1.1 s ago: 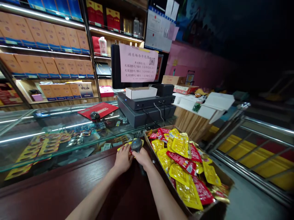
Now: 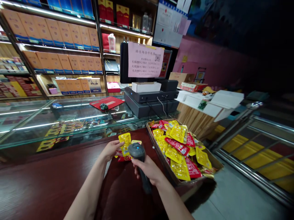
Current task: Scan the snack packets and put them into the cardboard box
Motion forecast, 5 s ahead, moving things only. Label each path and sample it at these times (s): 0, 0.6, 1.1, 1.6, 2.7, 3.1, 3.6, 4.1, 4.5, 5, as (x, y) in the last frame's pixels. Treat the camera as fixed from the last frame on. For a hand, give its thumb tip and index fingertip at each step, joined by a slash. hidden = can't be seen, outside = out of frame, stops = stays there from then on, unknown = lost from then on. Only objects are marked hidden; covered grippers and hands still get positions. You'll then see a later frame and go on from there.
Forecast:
dark handheld barcode scanner: (140, 166) (134, 170) (135, 171) (165, 157) (194, 144) (145, 153) (140, 157) (132, 163) (123, 173) (126, 171)
bright yellow snack packet: (125, 142) (125, 138) (125, 139) (150, 145) (172, 138) hidden hidden hidden hidden hidden
red snack packet: (124, 158) (124, 158) (124, 158) (124, 158) (124, 158) (124, 158) (125, 158) (117, 149) (111, 142) (114, 142)
left hand: (126, 143)/(127, 144) (122, 136)/(122, 138) (123, 137)/(123, 138) (150, 142)/(150, 139) (160, 120)/(165, 125) (122, 136)/(125, 137) (125, 162)/(130, 153) unknown
right hand: (132, 159)/(134, 162) (126, 166)/(129, 169) (127, 165)/(129, 165) (156, 150)/(155, 141) (184, 137)/(181, 132) (138, 147)/(138, 145) (133, 150)/(133, 149) (122, 158)/(126, 157) (112, 168)/(118, 167) (116, 166)/(120, 162)

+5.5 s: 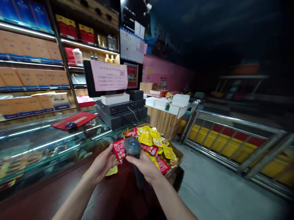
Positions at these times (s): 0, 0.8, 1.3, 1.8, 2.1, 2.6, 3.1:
dark handheld barcode scanner: (136, 160) (173, 162) (127, 166) (122, 168) (120, 168) (115, 180) (110, 192)
red snack packet: (120, 150) (149, 165) stops
pale yellow snack packet: (112, 170) (112, 170) (112, 170) (110, 164) (109, 166) (100, 161) (97, 160)
left hand: (115, 145)/(122, 145) (141, 139)/(143, 139) (103, 149)/(107, 149) (103, 156)/(108, 156) (106, 157)/(111, 159) (99, 159)/(100, 156) (97, 159)/(98, 153)
right hand: (127, 157)/(127, 147) (164, 157)/(160, 149) (119, 165)/(119, 158) (114, 163)/(114, 161) (112, 162)/(112, 160) (103, 177)/(108, 175) (98, 190)/(104, 188)

